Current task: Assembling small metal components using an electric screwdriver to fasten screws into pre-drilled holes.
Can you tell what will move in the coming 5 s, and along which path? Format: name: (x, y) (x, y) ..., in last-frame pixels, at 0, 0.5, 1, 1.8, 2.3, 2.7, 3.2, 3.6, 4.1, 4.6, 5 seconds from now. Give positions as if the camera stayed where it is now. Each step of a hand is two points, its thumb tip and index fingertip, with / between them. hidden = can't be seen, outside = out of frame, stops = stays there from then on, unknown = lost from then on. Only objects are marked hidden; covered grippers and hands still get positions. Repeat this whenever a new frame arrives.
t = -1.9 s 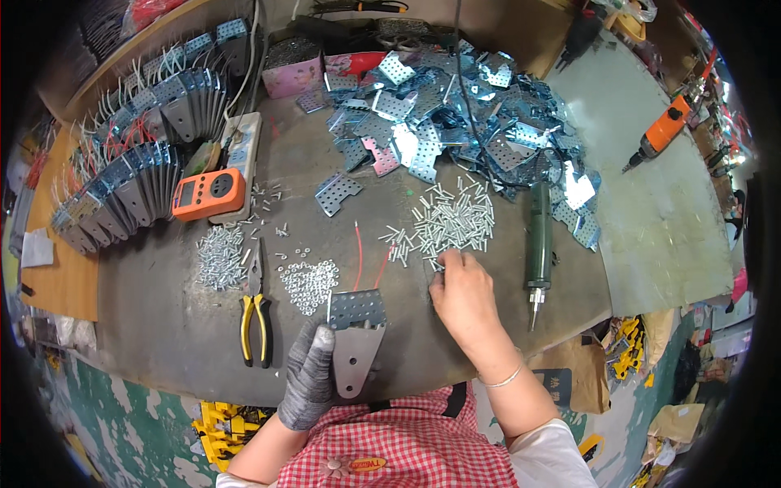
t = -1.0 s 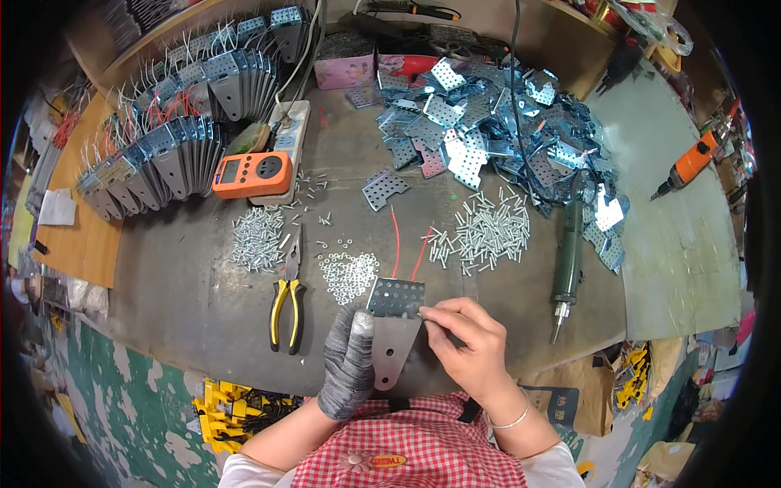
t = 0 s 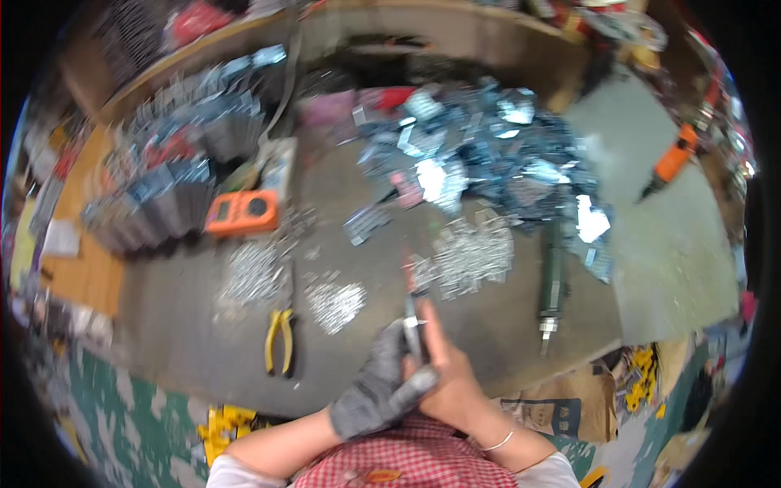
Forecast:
gray tapered plate with red wires: (415, 332) (409, 333) (405, 329) (393, 362) (382, 358) (404, 366) (398, 368) (400, 371) (436, 342) (385, 324) (390, 329)
blue perforated metal bracket: (367, 223) (333, 219) (385, 366) (404, 329) (393, 328) (397, 333) (386, 336) (381, 343) (427, 311) (389, 312) (392, 311)
left hand: (432, 377)/(411, 327) (313, 209)/(310, 196) (356, 353)/(356, 345) (373, 330)/(361, 308) (368, 333)/(355, 318) (379, 336)/(376, 324) (367, 336)/(366, 320) (367, 341)/(366, 324) (345, 302)/(346, 289) (367, 320)/(362, 308) (378, 335)/(394, 321)
right hand: (405, 373)/(430, 305) (411, 353)/(424, 318) (406, 353)/(420, 321) (400, 362)/(397, 328) (390, 353)/(386, 322) (407, 366)/(404, 335) (398, 371)/(396, 342) (405, 374)/(398, 343) (446, 346)/(445, 315) (389, 353)/(408, 321) (393, 357)/(412, 314)

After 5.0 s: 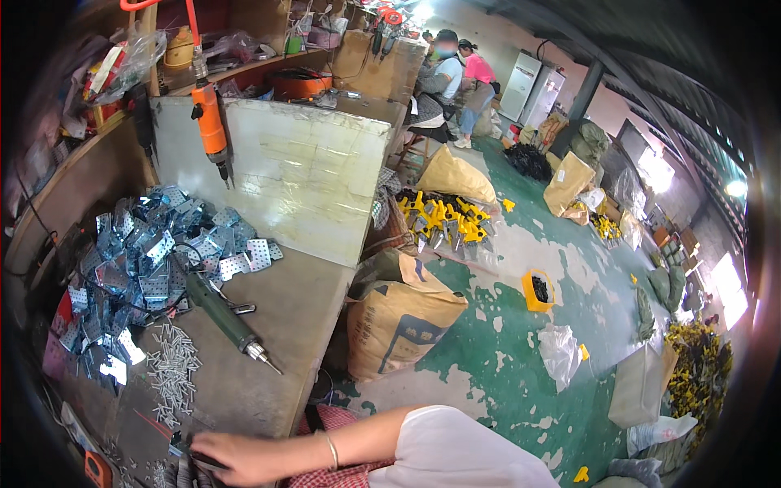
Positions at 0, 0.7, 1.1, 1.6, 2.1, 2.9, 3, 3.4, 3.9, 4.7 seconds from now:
gray tapered plate with red wires: (201, 456) (217, 464) (201, 462) (203, 466) (211, 468) (216, 467) (217, 467) (219, 467) (209, 467) (209, 467)
blue perforated metal bracket: (178, 449) (182, 453) (172, 448) (172, 451) (182, 452) (212, 470) (216, 472) (232, 479) stops
dark green electric screwdriver: (222, 315) (209, 326) (223, 367) (220, 373) (221, 369) (214, 393) (218, 392) (229, 389) (229, 402) (252, 378)
left hand: (194, 469)/(182, 454) (198, 469)/(184, 455) (210, 465)/(193, 452) (212, 468)/(197, 455) (206, 471)/(199, 459) (185, 461)/(178, 451) (208, 471)/(199, 458) (268, 479)/(256, 476) (192, 478)/(183, 474) (239, 484)/(231, 482)
right hand: (221, 471)/(193, 437) (205, 357)/(201, 328) (216, 340)/(211, 340) (215, 348)/(208, 349) (210, 359)/(207, 358) (195, 381)/(188, 380) (202, 379)/(196, 381) (224, 360)/(220, 372) (223, 375)/(216, 371) (246, 350)/(238, 349)

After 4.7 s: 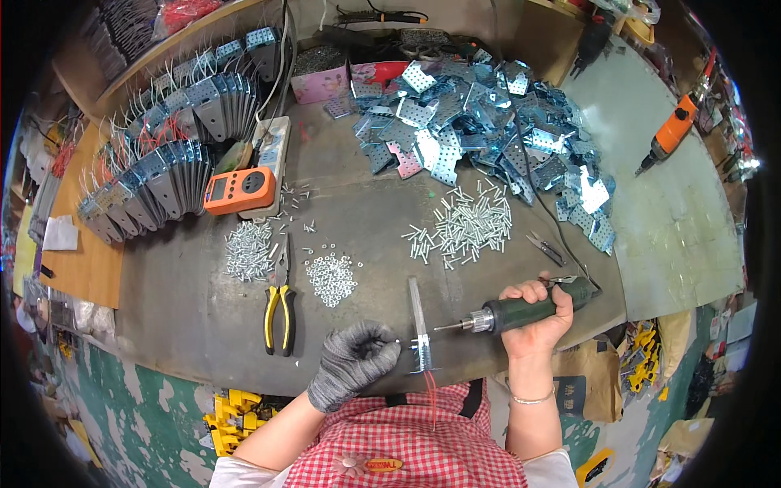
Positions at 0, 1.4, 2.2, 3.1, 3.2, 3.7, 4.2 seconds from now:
gray tapered plate with red wires: (419, 320) (422, 318) hidden (322, 395) (307, 409) outside outside
blue perforated metal bracket: (422, 354) hidden hidden (305, 379) (290, 408) outside outside
dark green electric screwdriver: (532, 306) (522, 303) (565, 241) hidden hidden hidden hidden
left hand: (397, 349)/(392, 340) (387, 340)/(403, 332) (360, 299)/(360, 279) (327, 413)/(332, 375) (343, 414)/(325, 388) (311, 487)/outside outside
right hand: (560, 289)/(552, 279) (510, 280)/(503, 271) (543, 270)/(566, 240) (309, 333)/(281, 306) (310, 369)/(267, 340) outside outside

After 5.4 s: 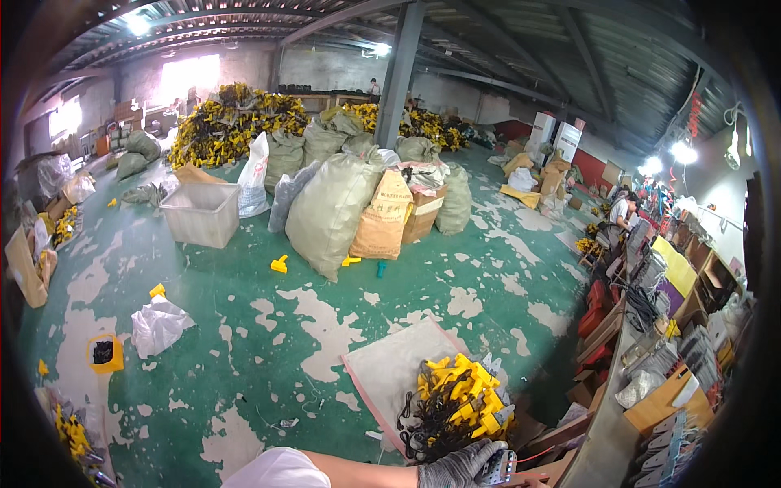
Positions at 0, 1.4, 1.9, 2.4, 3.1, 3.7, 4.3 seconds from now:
gray tapered plate with red wires: (497, 470) (392, 312) (396, 314) (589, 473) hidden hidden hidden
blue perforated metal bracket: (495, 467) (386, 306) (389, 308) (577, 471) hidden hidden hidden
left hand: (496, 454)/(504, 446) (416, 327)/(365, 277) (417, 332)/(383, 283) outside/(589, 460) unknown
right hand: (519, 487)/outside (530, 485)/(535, 480) (527, 486)/(531, 482) outside outside unknown

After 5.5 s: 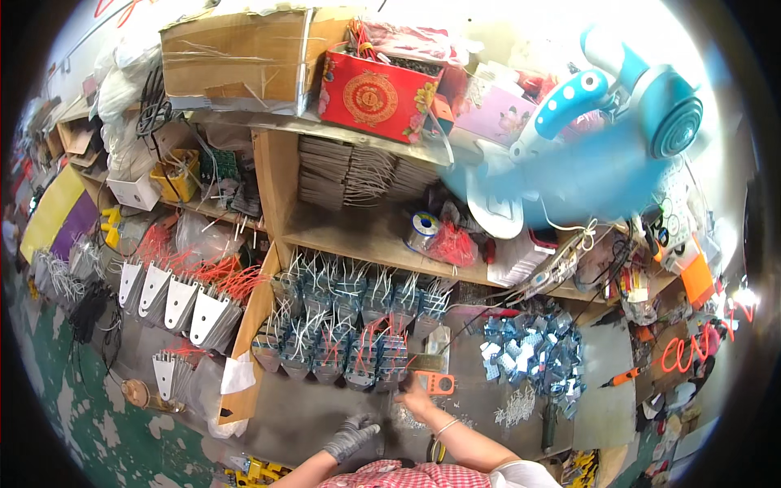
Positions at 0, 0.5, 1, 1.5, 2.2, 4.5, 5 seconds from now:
stack of gray plates with white wires: (323, 174) (323, 174) (325, 187) (321, 188) hidden (335, 190) (346, 195)
left hand: (378, 429)/(370, 412) (316, 254)/(302, 231) (318, 220)/(294, 201) (317, 222)/(299, 196) (292, 222)/(290, 219) (317, 212)/(306, 179) (347, 207)/(347, 201)
right hand: (395, 399)/(403, 373) (410, 318)/(412, 299) (342, 216)/(360, 190) (340, 212)/(350, 201) (328, 219)/(331, 202) (374, 258)/(367, 249) (363, 210)/(360, 207)

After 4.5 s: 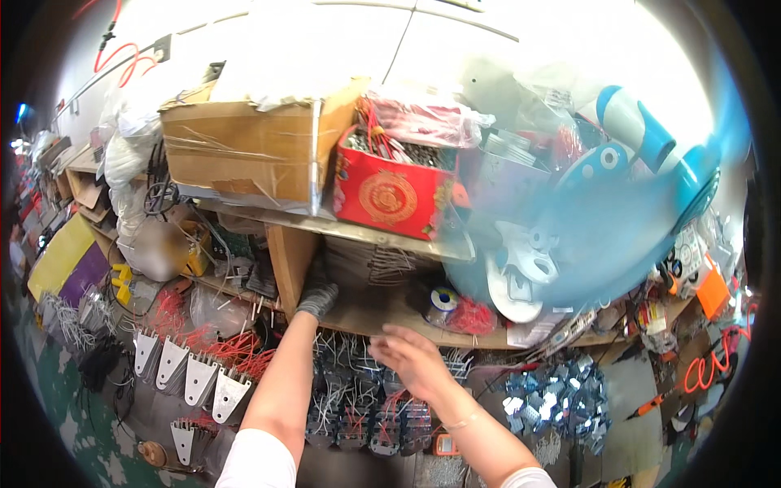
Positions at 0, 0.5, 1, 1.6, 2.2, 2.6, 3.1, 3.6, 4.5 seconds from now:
stack of gray plates with white wires: (348, 266) (359, 272) (372, 279) (361, 275) (352, 277) (339, 314) (409, 427) (465, 426) (463, 417)
left hand: (332, 287)/(319, 253) (362, 280)/(361, 272) (335, 261)/(335, 246) (365, 269)/(361, 244) (333, 255)/(367, 265) (320, 326)/(352, 332) (390, 443)/(409, 430) (448, 447)/(466, 447) (468, 401)/(476, 406)
right hand: (393, 342)/(385, 331) (378, 283)/(375, 280) (394, 267)/(383, 266) (410, 238)/(367, 245) (374, 248)/(340, 245) (362, 318)/(320, 309) (454, 431)/(414, 419) (526, 429)/(506, 432) (505, 409)/(494, 412)

